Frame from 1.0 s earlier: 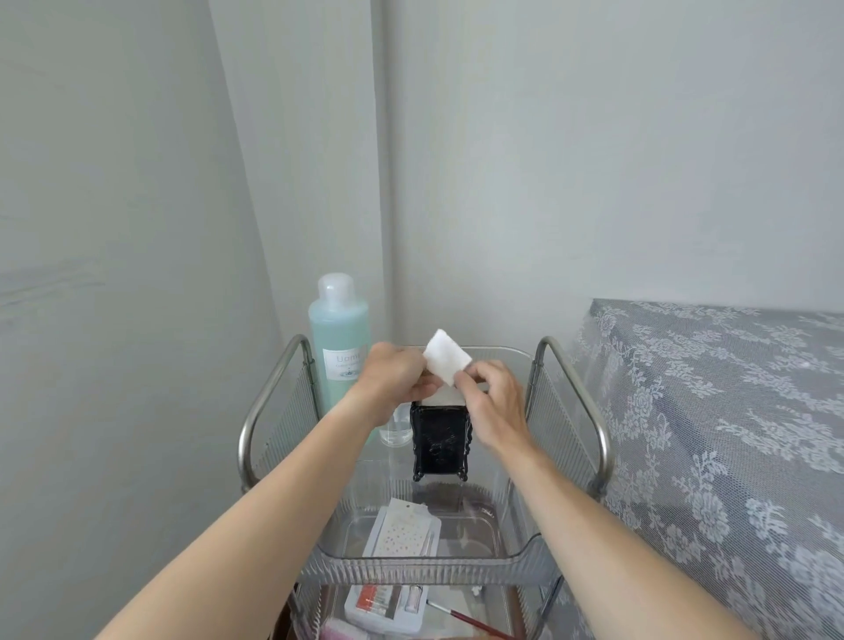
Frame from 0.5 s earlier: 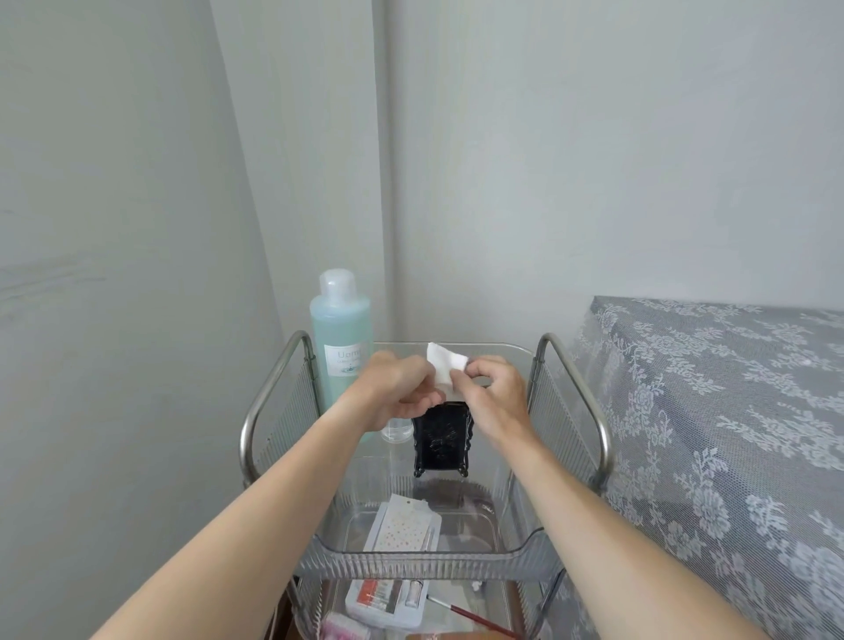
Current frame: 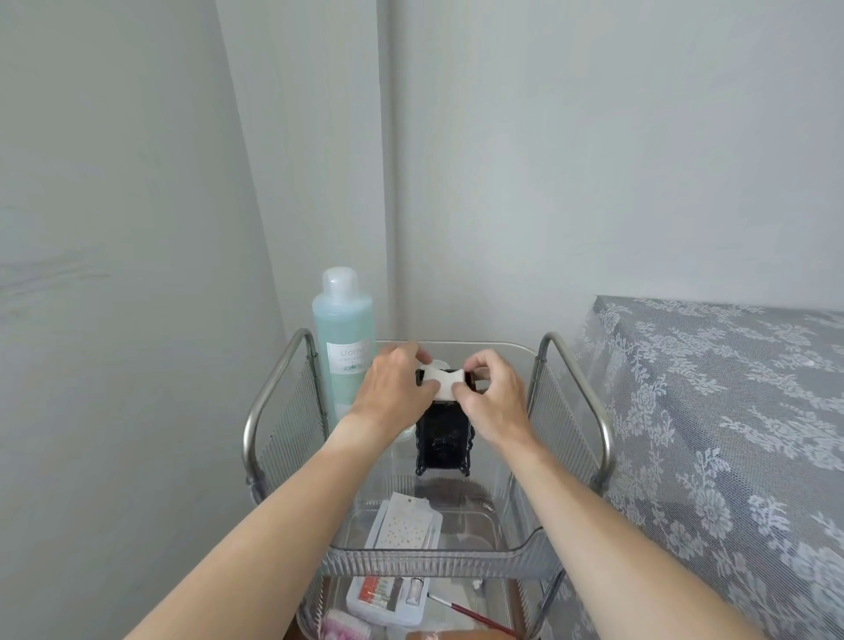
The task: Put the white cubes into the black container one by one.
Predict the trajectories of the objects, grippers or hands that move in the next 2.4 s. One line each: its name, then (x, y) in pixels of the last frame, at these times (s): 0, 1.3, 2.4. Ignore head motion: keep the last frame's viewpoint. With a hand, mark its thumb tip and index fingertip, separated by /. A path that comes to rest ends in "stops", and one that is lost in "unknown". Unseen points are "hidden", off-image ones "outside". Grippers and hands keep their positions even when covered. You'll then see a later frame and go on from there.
white square cotton pad: (443, 383) (478, 386) (506, 357)
black ornate container: (443, 430) (480, 417) (506, 385)
left hand: (430, 380)/(425, 361) (469, 401)/(452, 361) (439, 413)/(433, 371)
right hand: (456, 387)/(460, 375) (489, 420)/(498, 388) (474, 424)/(495, 387)

